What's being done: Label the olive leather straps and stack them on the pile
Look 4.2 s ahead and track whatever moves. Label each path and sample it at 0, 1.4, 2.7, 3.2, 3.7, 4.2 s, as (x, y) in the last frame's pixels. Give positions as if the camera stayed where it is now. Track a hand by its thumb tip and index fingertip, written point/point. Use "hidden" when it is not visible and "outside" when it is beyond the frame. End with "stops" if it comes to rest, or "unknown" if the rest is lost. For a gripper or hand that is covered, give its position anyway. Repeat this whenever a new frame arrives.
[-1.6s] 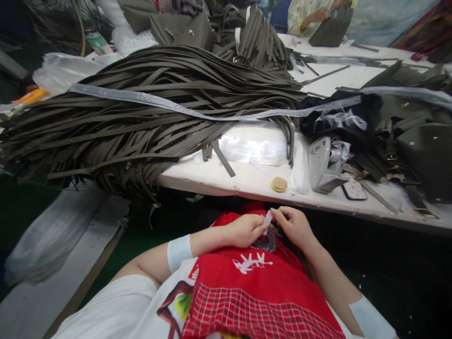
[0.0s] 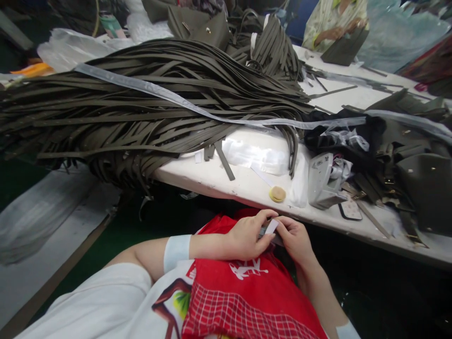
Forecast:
coiled olive leather strap: (266, 234) (260, 240) (258, 222) (275, 213) (280, 216) (279, 216)
small white label: (272, 227) (264, 236) (262, 215) (268, 214) (271, 220) (272, 221)
left hand: (271, 235)/(275, 217) (265, 248)/(263, 239) (269, 213)/(270, 218) (272, 211)/(276, 207) (278, 218)/(278, 215) (281, 219)/(281, 214)
right hand: (272, 222)/(267, 226) (268, 233)/(268, 237) (274, 231)/(262, 214) (356, 194)/(346, 195) (344, 202)/(340, 204) (319, 213)/(317, 216)

